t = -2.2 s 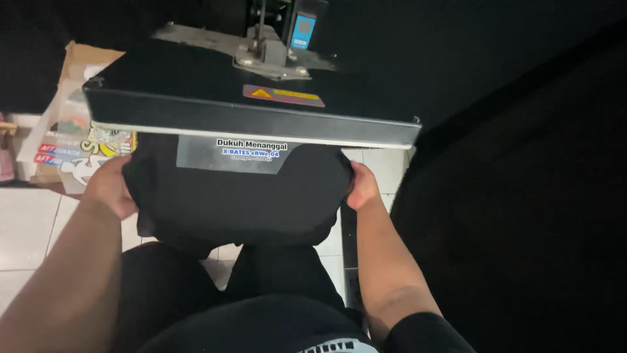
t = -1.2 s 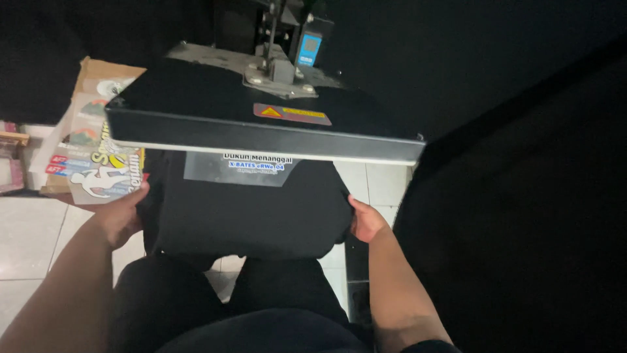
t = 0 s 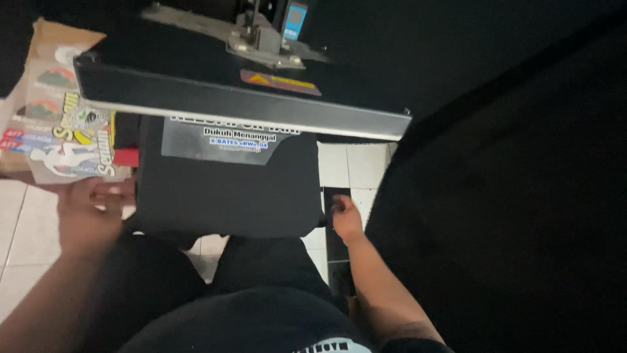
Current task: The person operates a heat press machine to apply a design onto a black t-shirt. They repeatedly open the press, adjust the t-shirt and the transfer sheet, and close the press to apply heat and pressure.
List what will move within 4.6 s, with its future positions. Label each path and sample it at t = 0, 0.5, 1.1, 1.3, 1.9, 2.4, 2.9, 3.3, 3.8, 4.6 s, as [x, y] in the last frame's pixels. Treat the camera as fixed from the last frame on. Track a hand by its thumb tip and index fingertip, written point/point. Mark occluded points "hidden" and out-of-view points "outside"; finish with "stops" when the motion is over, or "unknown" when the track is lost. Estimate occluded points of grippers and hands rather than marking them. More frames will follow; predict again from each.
left hand: [114, 191]/[102, 184] [201, 173]/[183, 145] [202, 172]/[185, 144] [202, 172]/[185, 143] [182, 160]/[151, 131] [105, 201]/[111, 156] [166, 164]/[153, 142] [180, 172]/[165, 146] stops
right hand: [336, 210]/[332, 198] [258, 182]/[257, 159] [257, 182]/[260, 156] [257, 181]/[260, 156] [315, 160]/[331, 148] [333, 171]/[325, 171] [298, 168]/[301, 156] [257, 185]/[257, 159] [256, 183]/[261, 156] [255, 184]/[262, 156]

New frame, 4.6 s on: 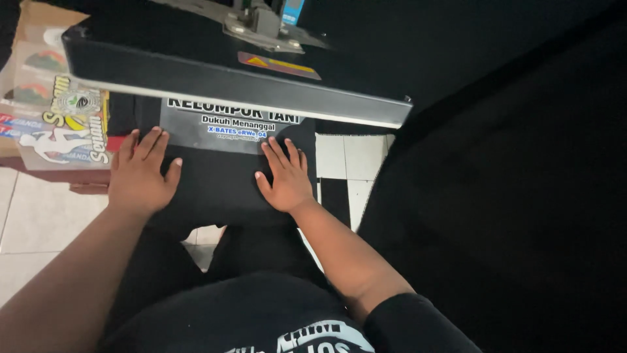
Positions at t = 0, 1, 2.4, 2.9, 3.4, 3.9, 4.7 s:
black t-shirt: [221, 168] [225, 167] [231, 177] stops
heat press upper plate with handle: [250, 54] [250, 54] [260, 58] [239, 100] [235, 113] stops
left hand: [177, 162]/[164, 134] [186, 165]/[164, 130] [115, 20]/[113, 59] [153, 116]/[123, 144] [157, 149]/[133, 183] [167, 162]/[140, 150] [216, 135]/[194, 105]
right hand: [257, 173]/[264, 144] [261, 174]/[269, 143] [386, 98]/[386, 109] [338, 161]/[344, 161] [320, 174]/[331, 177] [320, 173]/[328, 161] [275, 142]/[291, 110]

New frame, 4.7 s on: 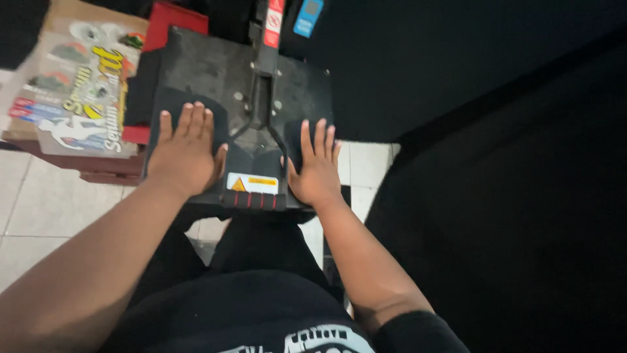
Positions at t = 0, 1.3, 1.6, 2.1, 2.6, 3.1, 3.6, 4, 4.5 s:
left hand: [227, 148]/[207, 115] [227, 148]/[207, 114] [228, 147]/[209, 114] [228, 148]/[207, 115] [228, 148]/[209, 115] [225, 182]/[208, 141] [234, 153]/[210, 113] [222, 185]/[209, 145] [233, 153]/[214, 116]
right hand: [286, 159]/[305, 128] [279, 160]/[297, 133] [284, 187]/[298, 156] [275, 163]/[295, 135] [276, 165]/[295, 135] [276, 158]/[295, 130] stops

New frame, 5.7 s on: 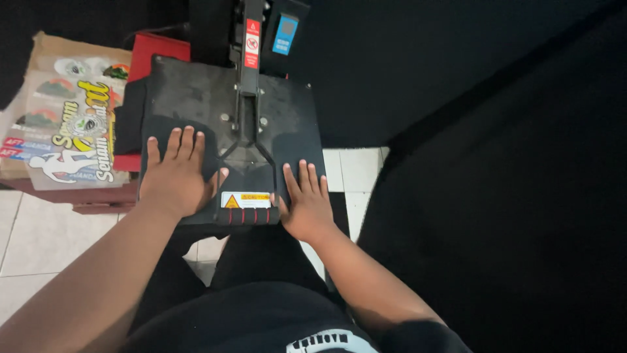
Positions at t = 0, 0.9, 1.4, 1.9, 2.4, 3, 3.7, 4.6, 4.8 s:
left hand: [218, 172]/[200, 136] [221, 173]/[199, 137] [222, 172]/[200, 136] [222, 172]/[198, 139] [222, 172]/[213, 145] [194, 152]/[165, 131] [203, 200]/[184, 165] [208, 170]/[188, 143] [208, 169]/[188, 143]
right hand: [275, 196]/[286, 164] [269, 182]/[280, 156] [295, 174]/[303, 152] [279, 169]/[286, 144] [278, 170]/[285, 144] [279, 170]/[285, 144] [285, 191]/[295, 163] [284, 198]/[297, 171] [283, 199]/[296, 171]

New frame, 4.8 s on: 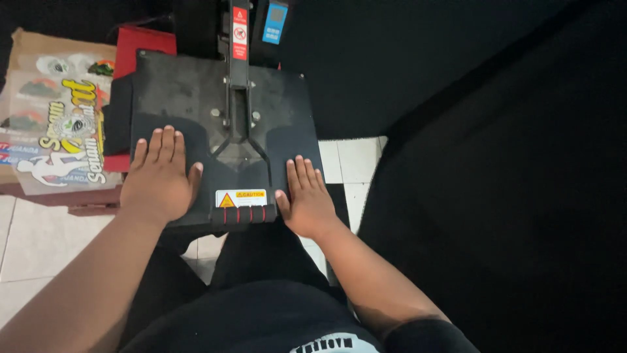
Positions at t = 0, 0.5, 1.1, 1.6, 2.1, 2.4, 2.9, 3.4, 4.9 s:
left hand: [199, 163]/[177, 136] [198, 162]/[176, 135] [199, 162]/[176, 136] [204, 198]/[183, 162] [212, 171]/[192, 135] [212, 169]/[191, 132] [205, 207]/[186, 169] [204, 175]/[185, 142] [193, 184]/[181, 158]
right hand: [277, 191]/[291, 161] [272, 167]/[285, 139] [268, 171]/[280, 139] [271, 172]/[281, 141] [271, 171]/[282, 140] [271, 170]/[282, 139] [270, 169]/[283, 139] [290, 167]/[284, 148] [325, 203]/[323, 204]

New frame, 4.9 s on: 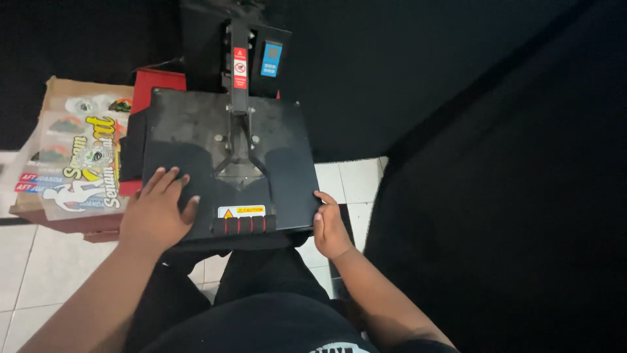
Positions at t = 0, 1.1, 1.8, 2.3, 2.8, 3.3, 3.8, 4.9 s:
black t-shirt: [235, 244] [235, 244] [235, 244] [235, 244] [235, 244] [218, 210] [218, 213] [226, 212]
heat press upper plate with handle: [231, 159] [234, 150] [238, 143] [244, 115] [237, 104] stops
left hand: [197, 202]/[187, 179] [134, 196]/[155, 188] [122, 175]/[139, 174] [100, 117]/[124, 111] [170, 197]/[157, 173] [189, 219]/[179, 191] [188, 232]/[174, 205] [145, 239]/[127, 212]
right hand: [319, 216]/[318, 218] [341, 187]/[335, 188] [352, 170]/[340, 171] [369, 134]/[352, 136] [283, 195]/[289, 174] [253, 214]/[252, 190] [254, 224]/[252, 200] [308, 224]/[315, 203]

